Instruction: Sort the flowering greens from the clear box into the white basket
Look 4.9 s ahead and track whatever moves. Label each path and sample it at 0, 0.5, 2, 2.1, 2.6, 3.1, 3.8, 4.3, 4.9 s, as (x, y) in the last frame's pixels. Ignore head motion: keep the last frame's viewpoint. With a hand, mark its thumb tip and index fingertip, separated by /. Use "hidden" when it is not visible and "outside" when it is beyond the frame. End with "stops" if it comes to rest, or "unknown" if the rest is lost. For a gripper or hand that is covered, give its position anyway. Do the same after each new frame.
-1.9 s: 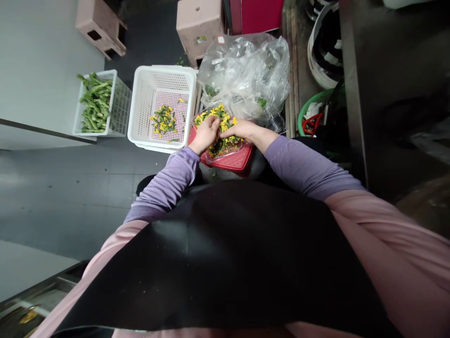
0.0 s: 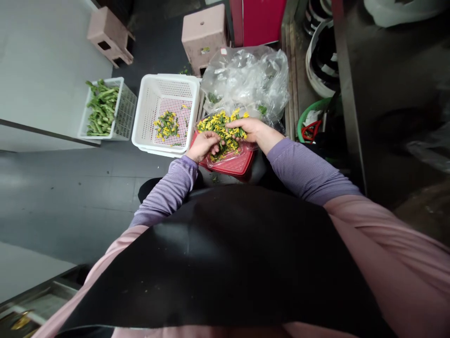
bunch of yellow flowering greens: (236, 131) (235, 134) (241, 125) (241, 124) (238, 137) (232, 140) (234, 141) stops
left hand: (224, 139)/(221, 141) (225, 129)/(223, 130) (224, 147)/(225, 144) (220, 145)/(221, 143) (212, 139)/(213, 138) (220, 140)/(219, 139) (215, 132)/(214, 135) (221, 134)/(219, 139) (218, 140)/(219, 141)
right hand: (223, 127)/(224, 126) (222, 127)/(224, 127) (226, 121)/(227, 121) (226, 120)/(228, 120) (225, 137)/(226, 130) (224, 142)/(224, 138) (221, 141)/(221, 134) stops

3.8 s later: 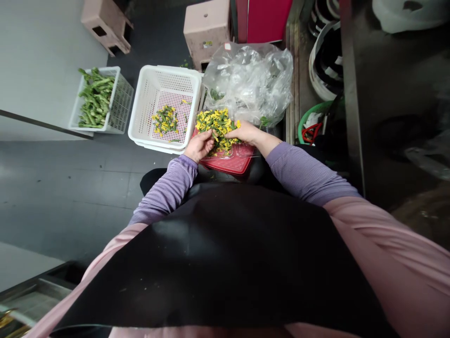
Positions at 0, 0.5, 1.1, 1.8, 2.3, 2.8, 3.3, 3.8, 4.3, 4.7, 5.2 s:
bunch of yellow flowering greens: (234, 139) (235, 140) (236, 140) (246, 135) (204, 122) (177, 129) stops
left hand: (216, 129)/(214, 132) (222, 132)/(220, 137) (219, 138)/(220, 139) (220, 153)/(218, 156) (239, 162)/(244, 160) (215, 150)/(223, 150) (224, 151)/(225, 152) (222, 152)/(217, 149) (220, 143)/(218, 147) (220, 137)/(216, 140) (219, 145)/(218, 149)
right hand: (222, 139)/(222, 132) (219, 138)/(221, 136) (222, 138)/(222, 133) (231, 135)/(230, 132) (185, 121)/(186, 120) (160, 106)/(162, 108) (228, 126)/(228, 127) (232, 135)/(233, 135) (223, 140)/(224, 145) (218, 135)/(219, 138) (224, 145)/(224, 144)

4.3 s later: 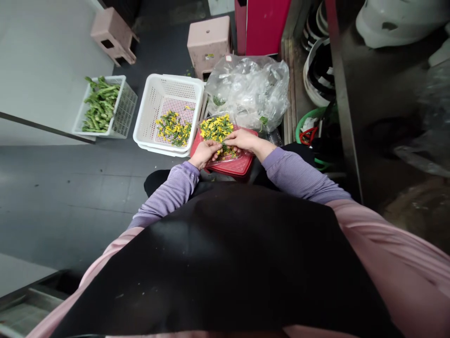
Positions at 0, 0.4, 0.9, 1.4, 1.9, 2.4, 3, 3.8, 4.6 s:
bunch of yellow flowering greens: hidden hidden hidden (233, 132) (229, 141) (229, 144) (231, 143) (235, 135) (237, 130)
left hand: (222, 145)/(220, 149) (222, 139)/(218, 142) (221, 146)/(220, 151) (222, 154)/(220, 157) (222, 152)/(220, 154) (226, 145)/(224, 151) (223, 143)/(223, 149) (230, 155)/(228, 155) (225, 151)/(227, 144)
right hand: (225, 142)/(226, 147) (220, 137)/(221, 140) (226, 147)/(225, 146) (230, 130)/(227, 133) (230, 147)/(225, 144) (223, 139)/(225, 142) (223, 135)/(227, 140) (226, 131)/(226, 132) (230, 125)/(232, 124)

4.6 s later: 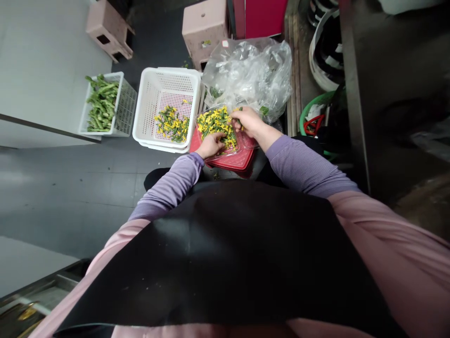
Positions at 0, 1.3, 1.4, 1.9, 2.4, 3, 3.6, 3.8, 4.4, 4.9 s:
bunch of yellow flowering greens: (236, 123) (229, 137) (230, 135) (230, 134) (235, 128) (229, 138) (231, 130) (231, 131) (232, 133) (231, 135)
left hand: (224, 145)/(226, 138) (226, 123)/(224, 133) (228, 129)/(225, 138) (222, 136)/(224, 141) (219, 148)/(218, 147) (222, 139)/(220, 140) (219, 148)/(217, 153) (216, 151)/(216, 150) (222, 152)/(217, 152) (226, 139)/(221, 143)
right hand: (227, 118)/(229, 116) (220, 133)/(224, 130) (222, 130)/(225, 128) (221, 127)/(225, 127) (227, 125)/(229, 124) (218, 134)/(224, 131) (224, 126)/(224, 125) (225, 126)/(224, 125) (223, 129)/(226, 127) unknown

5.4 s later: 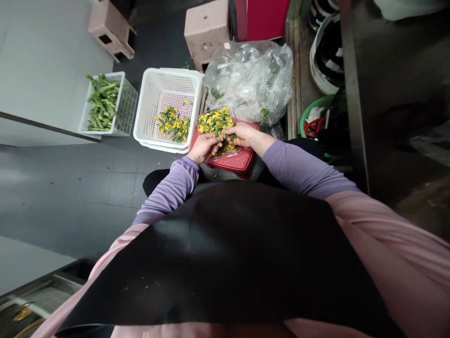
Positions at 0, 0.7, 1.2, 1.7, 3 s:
bunch of yellow flowering greens: (230, 138) (230, 133) (233, 130) (237, 126) (238, 125)
left hand: (223, 139)/(218, 143) (221, 140)/(222, 145) (222, 148)/(224, 146) (222, 140)/(221, 140) (219, 146)/(223, 145)

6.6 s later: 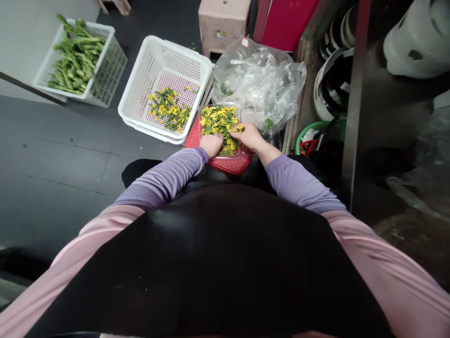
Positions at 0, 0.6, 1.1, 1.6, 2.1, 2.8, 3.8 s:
bunch of yellow flowering greens: (238, 131) (236, 132) (230, 136) (236, 138) (235, 140) (234, 140) (234, 144)
left hand: (219, 140)/(219, 138) (218, 138)/(215, 135) (228, 139)/(222, 141) (220, 137)/(219, 137) (233, 135)/(225, 139) (228, 139)/(223, 138) (225, 139)/(219, 143)
right hand: (230, 133)/(231, 132) (231, 136)/(230, 134) (224, 143)/(224, 140) (223, 133)/(227, 132) stops

